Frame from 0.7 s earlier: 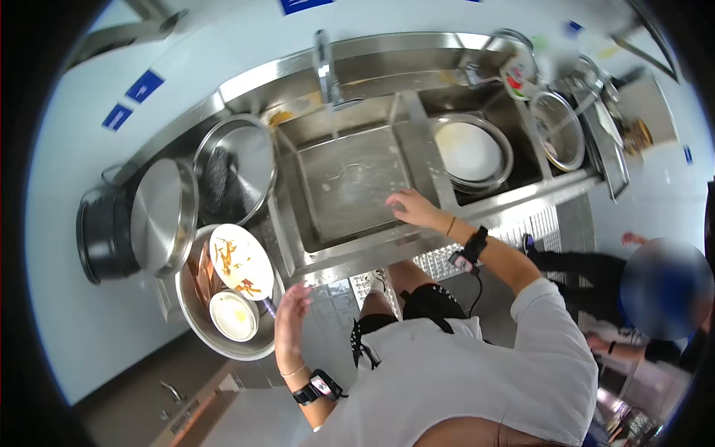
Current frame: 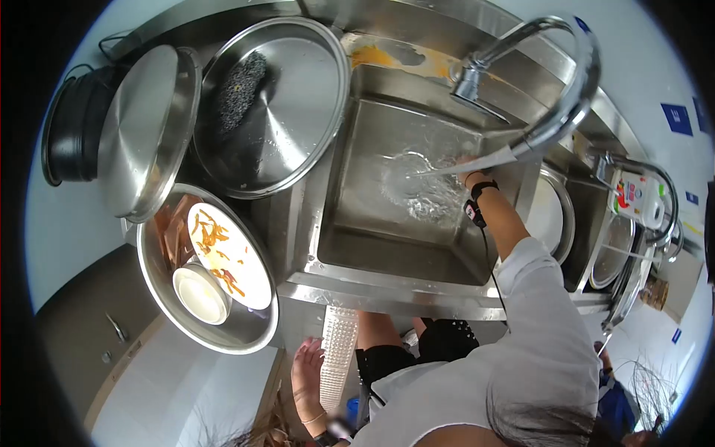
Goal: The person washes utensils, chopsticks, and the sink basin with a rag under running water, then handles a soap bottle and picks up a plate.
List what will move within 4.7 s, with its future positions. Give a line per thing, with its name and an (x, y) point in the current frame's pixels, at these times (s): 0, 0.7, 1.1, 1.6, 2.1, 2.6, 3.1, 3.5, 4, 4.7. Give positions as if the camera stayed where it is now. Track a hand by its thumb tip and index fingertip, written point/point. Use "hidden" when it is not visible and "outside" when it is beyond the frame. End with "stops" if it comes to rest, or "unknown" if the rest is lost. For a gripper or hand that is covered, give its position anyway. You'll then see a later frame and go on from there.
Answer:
white plate with food scraps: (228, 255) (228, 255) (228, 255) (228, 255) (228, 255) (228, 255) (242, 269) (277, 325) (535, 429) outside
left hand: (299, 350)/(309, 340) (308, 353)/(318, 341) (307, 360)/(316, 349) (258, 369)/(261, 354) (186, 352)/(182, 338) (177, 334)/(179, 320) (164, 349)/(148, 336) (282, 406)/(287, 378) (427, 413)/(430, 394) (434, 410)/(437, 396)
right hand: (453, 174)/(459, 171) (447, 203)/(449, 198) (452, 218)/(452, 215) (413, 219)/(411, 200) (363, 238)/(381, 213) (240, 281)/(264, 280) (256, 280)/(265, 278) (322, 385)/(319, 370) (515, 445)/(512, 438) outside

